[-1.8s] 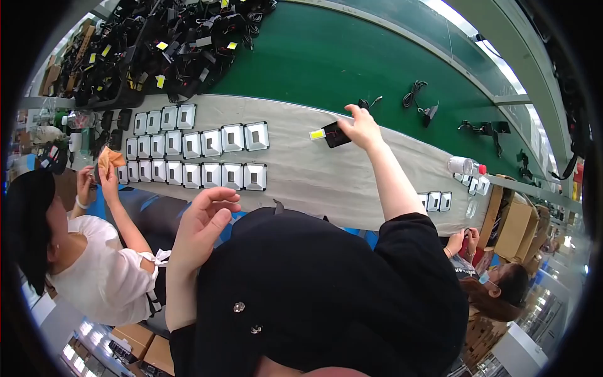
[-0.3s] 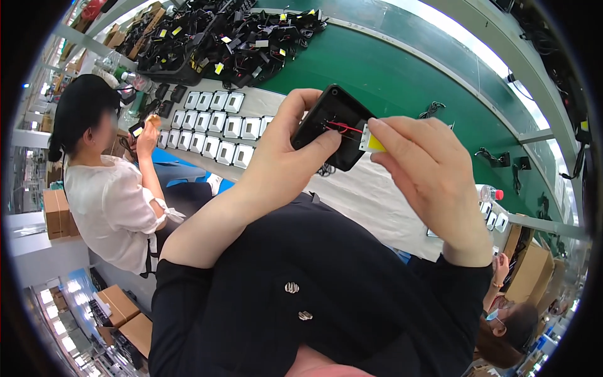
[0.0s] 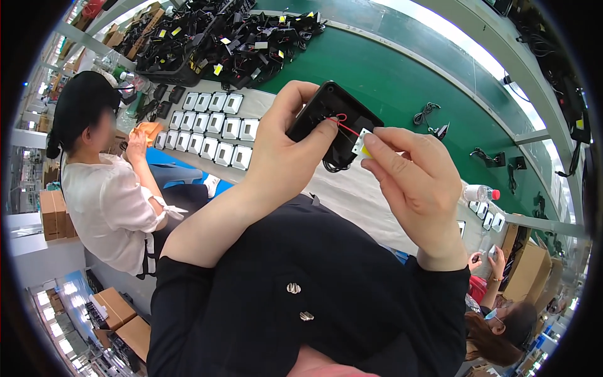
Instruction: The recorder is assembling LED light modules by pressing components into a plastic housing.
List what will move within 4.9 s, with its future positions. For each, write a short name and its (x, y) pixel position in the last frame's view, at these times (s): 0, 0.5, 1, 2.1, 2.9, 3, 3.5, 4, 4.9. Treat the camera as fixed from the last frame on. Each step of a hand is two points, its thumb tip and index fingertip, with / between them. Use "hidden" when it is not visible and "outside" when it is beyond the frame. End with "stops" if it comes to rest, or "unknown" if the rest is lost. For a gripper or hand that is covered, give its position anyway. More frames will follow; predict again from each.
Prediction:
black LED light housing with wired chip and cord: (336, 124) (325, 134) (331, 140) (316, 139) (284, 125) (286, 130) (296, 148) (324, 156) (346, 130)
left hand: (333, 122)/(328, 101) (321, 133)/(321, 98) (321, 168)/(330, 108) (302, 139)/(303, 95) (274, 129)/(262, 96) (276, 137)/(267, 87) (299, 148)/(283, 112) (307, 150)/(317, 128) (286, 181)/(287, 152)
right hand: (373, 167)/(374, 142) (356, 161)/(354, 139) (346, 166)/(337, 137) (318, 140)/(320, 121) (304, 117)/(299, 64) (295, 126)/(302, 73) (291, 140)/(290, 109) (311, 142)/(308, 121) (344, 117)/(348, 122)

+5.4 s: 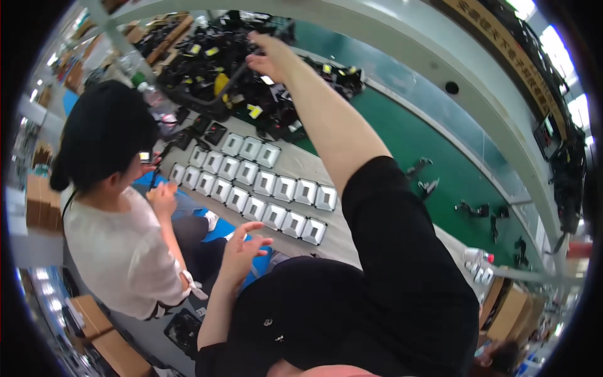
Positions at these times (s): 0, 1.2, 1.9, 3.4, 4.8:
black LED light housing with wired chip and cord: (429, 188) (408, 195) (379, 212) (357, 224) (369, 246)
left hand: (261, 237)/(262, 226) (416, 187)/(419, 191) (406, 270)/(407, 225) (381, 269)/(385, 244) (378, 329)/(386, 278)
right hand: (251, 46)/(255, 42) (422, 223)/(428, 218) (412, 274)/(428, 270) (422, 289)/(430, 288) (394, 320)/(399, 312)

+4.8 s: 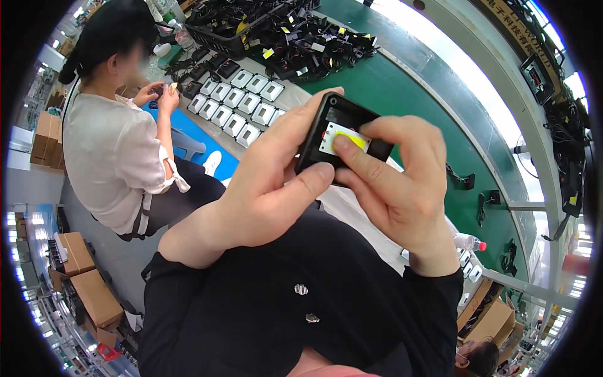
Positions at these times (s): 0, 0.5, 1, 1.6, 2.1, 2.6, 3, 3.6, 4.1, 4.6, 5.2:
black LED light housing with wired chip and cord: (343, 141) (347, 164) (348, 151) (354, 131) (369, 139) hidden hidden hidden hidden hidden hidden
black LED light housing with wired chip and cord: hidden hidden hidden hidden hidden hidden (362, 62) (376, 112) (372, 142) (384, 112) (388, 108)
left hand: (329, 170)/(337, 98) (336, 180)/(347, 114) (334, 153)/(332, 109) (351, 130)/(349, 92) (293, 160)/(303, 144) (229, 151)/(237, 145) (231, 149)/(237, 148) (239, 148)/(245, 145) (278, 157)/(285, 153) (360, 88)/(369, 88) (384, 125)/(383, 83)
right hand: (352, 179)/(353, 145) (351, 226)/(352, 165) (349, 157)/(356, 111) (379, 128)/(360, 124) (372, 132)/(366, 129) (234, 29)/(233, 28) (355, 66)/(367, 62) (382, 118)/(379, 115) (375, 141)/(386, 139) (398, 124)/(400, 106) (407, 161)/(420, 162)

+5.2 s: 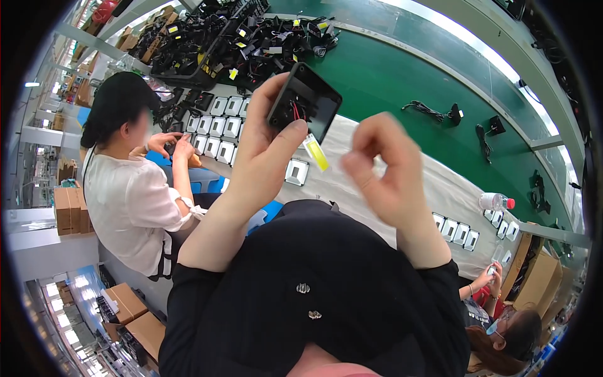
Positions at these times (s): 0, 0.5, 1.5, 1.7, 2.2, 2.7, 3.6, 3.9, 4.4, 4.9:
black LED light housing with wired chip and cord: (305, 104) (286, 116) (289, 121) (291, 124) (285, 139) (311, 153) (174, 34) hidden hidden hidden
black LED light housing with wired chip and cord: (455, 114) (455, 114) (455, 114) (455, 114) (455, 114) (455, 114) (455, 114) (455, 114) (425, 85) (399, 140)
left hand: (303, 125)/(293, 80) (280, 120)/(273, 85) (272, 148)/(280, 86) (275, 156)/(280, 94) (277, 160)/(273, 99) (294, 158)/(283, 115) (197, 27)/(165, 37) (229, 82)/(227, 77) (279, 144)/(284, 136) (355, 97)/(389, 105)
right hand: (340, 153)/(360, 146) (329, 145)/(328, 121) (296, 145)/(290, 121) (301, 146)/(293, 124) (305, 160)/(278, 142) (337, 157)/(339, 104) (395, 159)/(396, 147) (414, 119)/(430, 114) (423, 98)/(424, 95) (407, 169)/(413, 147)

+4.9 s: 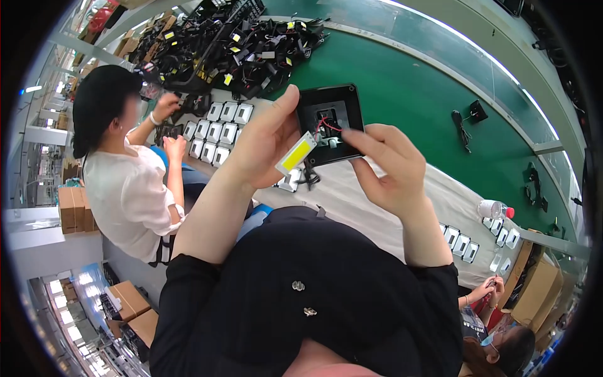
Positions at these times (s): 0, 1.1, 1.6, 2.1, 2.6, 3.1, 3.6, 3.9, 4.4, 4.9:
black LED light housing with wired chip and cord: (331, 123) (200, 162) (201, 159) (210, 159) (196, 175) (200, 138) (271, 122) (311, 142) (183, 12) hidden
left hand: (286, 85)/(330, 91) (238, 134)/(233, 108) (225, 168)/(241, 103) (233, 182)/(240, 111) (224, 181)/(222, 114) (220, 146)/(208, 102) (274, 122)/(266, 100) (275, 157)/(272, 115) (237, 181)/(244, 173) (230, 171)/(236, 167)
right hand: (358, 159)/(355, 132) (287, 170)/(272, 164) (269, 165)/(253, 145) (269, 170)/(247, 147) (253, 191)/(237, 163) (253, 133)/(254, 89) (302, 115)/(301, 98) (327, 132)/(321, 119) (213, 11)/(210, 16) (306, 56)/(316, 49)

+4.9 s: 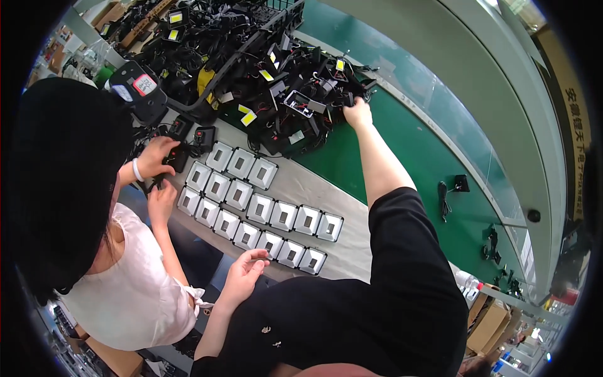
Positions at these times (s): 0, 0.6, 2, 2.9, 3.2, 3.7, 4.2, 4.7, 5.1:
black LED light housing with wired chip and cord: (354, 93) (420, 162) (439, 338) (443, 357) (442, 360) (441, 364) (440, 373) (437, 366) (432, 338)
left hand: (262, 265)/(265, 256) (321, 257)/(327, 240) (437, 343)/(445, 320) (424, 370)/(453, 337) (422, 376)/(450, 343) outside/(450, 347) (430, 376)/(452, 359) (432, 372)/(454, 368) (430, 355)/(445, 328)
right hand: (342, 106)/(353, 98) (419, 187)/(422, 181) (457, 334)/(463, 337) (448, 353)/(455, 361) (439, 358)/(444, 367) (445, 354)/(438, 371) outside/(442, 365) (439, 357)/(443, 352) (447, 325)/(437, 320)

